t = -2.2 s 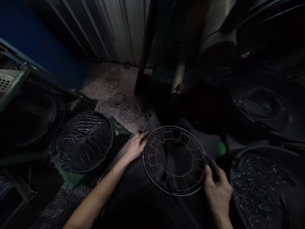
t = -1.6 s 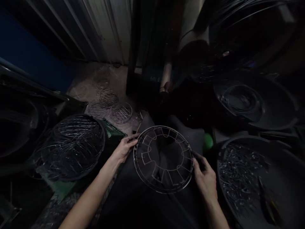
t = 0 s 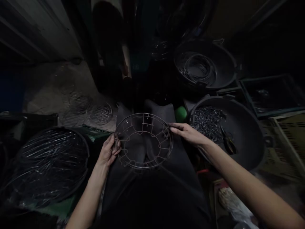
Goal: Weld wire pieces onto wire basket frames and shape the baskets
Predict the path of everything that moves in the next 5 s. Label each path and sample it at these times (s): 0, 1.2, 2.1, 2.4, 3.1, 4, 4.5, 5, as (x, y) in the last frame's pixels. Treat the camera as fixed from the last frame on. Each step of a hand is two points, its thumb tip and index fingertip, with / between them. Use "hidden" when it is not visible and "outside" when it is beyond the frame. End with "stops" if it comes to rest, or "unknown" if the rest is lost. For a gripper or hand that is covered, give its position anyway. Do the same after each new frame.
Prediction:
round wire basket frame: (144, 141) (142, 133) (145, 137) (145, 142) (144, 140) stops
left hand: (116, 137)/(118, 137) (113, 136)/(115, 130) (115, 138)/(117, 131) (115, 144)/(116, 135) (114, 142)/(116, 135) (115, 134)/(117, 130) (118, 135)/(119, 131) (119, 135)/(119, 131)
right hand: (169, 126)/(163, 124) (157, 117)/(155, 115) (167, 138)/(167, 131) (166, 143)/(168, 136) (166, 137)/(168, 131) (167, 133)/(166, 126) (171, 133)/(169, 127) (169, 132)/(168, 127)

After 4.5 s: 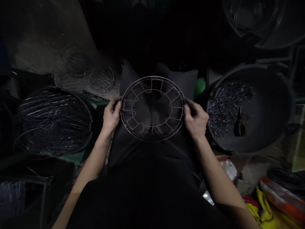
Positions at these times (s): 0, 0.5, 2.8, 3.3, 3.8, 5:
round wire basket frame: (152, 109) (152, 108) (173, 106) (178, 114) (158, 125) (153, 121)
right hand: (186, 105)/(184, 99) (184, 104)/(183, 98) (196, 113)/(188, 109) (184, 104)/(177, 95) (188, 109)/(177, 100) (184, 106)/(175, 99)

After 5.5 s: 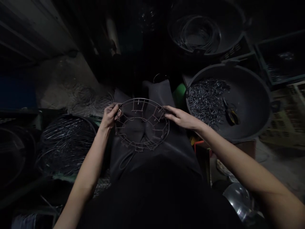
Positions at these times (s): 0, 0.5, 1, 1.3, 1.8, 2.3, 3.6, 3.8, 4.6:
round wire basket frame: (142, 124) (143, 123) (142, 127) (143, 131) (142, 134) (138, 108) (122, 110) (121, 110) (121, 120)
left hand: (119, 105)/(122, 106) (120, 105)/(121, 107) (115, 107)/(118, 109) (117, 110)/(122, 111) (119, 114)/(120, 117) (114, 88)/(110, 95) (93, 91)/(96, 93) (91, 91)/(94, 95) (91, 99)/(95, 101)
right hand: (165, 116)/(158, 108) (167, 121)/(163, 118) (169, 119)/(166, 117) (168, 115)/(163, 117) (163, 117)/(167, 126) (143, 76)/(150, 89) (143, 102)/(142, 110) (142, 101)/(143, 103) (141, 102)/(140, 94)

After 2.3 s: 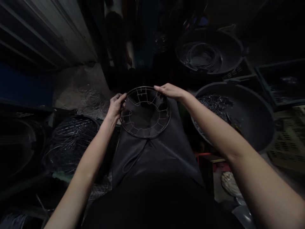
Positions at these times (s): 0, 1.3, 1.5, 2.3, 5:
round wire basket frame: (145, 113) (131, 112) (130, 113) (130, 121) (131, 130)
left hand: (127, 93)/(122, 99) (108, 94)/(110, 96) (107, 94)/(108, 97) (107, 101)/(109, 103) unknown
right hand: (153, 86)/(157, 97) (151, 107)/(149, 115) (150, 107)/(150, 108) (150, 107)/(149, 100) (154, 134)/(144, 127)

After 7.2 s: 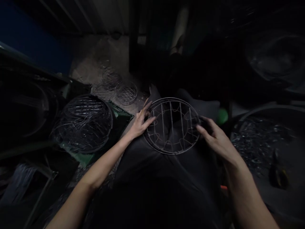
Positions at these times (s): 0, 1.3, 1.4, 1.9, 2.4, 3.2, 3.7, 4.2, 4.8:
round wire basket frame: (171, 126) (180, 122) (181, 122) (181, 120) (185, 114) (185, 101) (181, 68) (180, 64) (180, 57)
round wire grate with parallel bars: (172, 125) (179, 127) (179, 127) (179, 127) (182, 121) (183, 107) (180, 75) (178, 70) (178, 63)
small bent wire piece: hidden hidden hidden hidden (294, 157) (192, 96) (183, 66) (181, 62) (182, 55)
right hand: (195, 126)/(196, 117) (216, 164)/(222, 153) (241, 156)/(247, 149) (243, 152)/(247, 160) (298, 151)/(285, 153) (190, 99)/(188, 103) (182, 73)/(181, 77) (181, 68)/(180, 71) (179, 63)/(179, 66)

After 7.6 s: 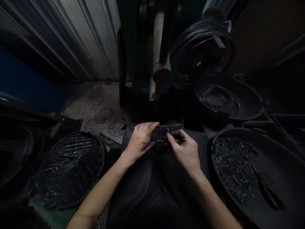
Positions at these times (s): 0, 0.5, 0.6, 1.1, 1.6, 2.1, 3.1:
round wire basket frame: (165, 134) (159, 121) (160, 118) (157, 108) (155, 106) (158, 110) (146, 115)
round wire grate with parallel bars: (164, 138) (158, 125) (159, 122) (157, 112) (155, 109) (158, 115) (147, 121)
small bent wire piece: (168, 131) (159, 119) (160, 116) (158, 107) (156, 105) hidden hidden
left hand: (154, 140)/(159, 123) (150, 131)/(150, 114) (149, 128)/(149, 112) (148, 119)/(148, 104) (147, 115)/(147, 102) (145, 118)/(144, 103) (137, 124)/(129, 111)
right hand: (167, 134)/(169, 139) (160, 123)/(161, 125) (160, 120)/(161, 122) (158, 112)/(158, 114) (156, 109)/(157, 111) (182, 118)/(182, 116) (155, 110)/(155, 114)

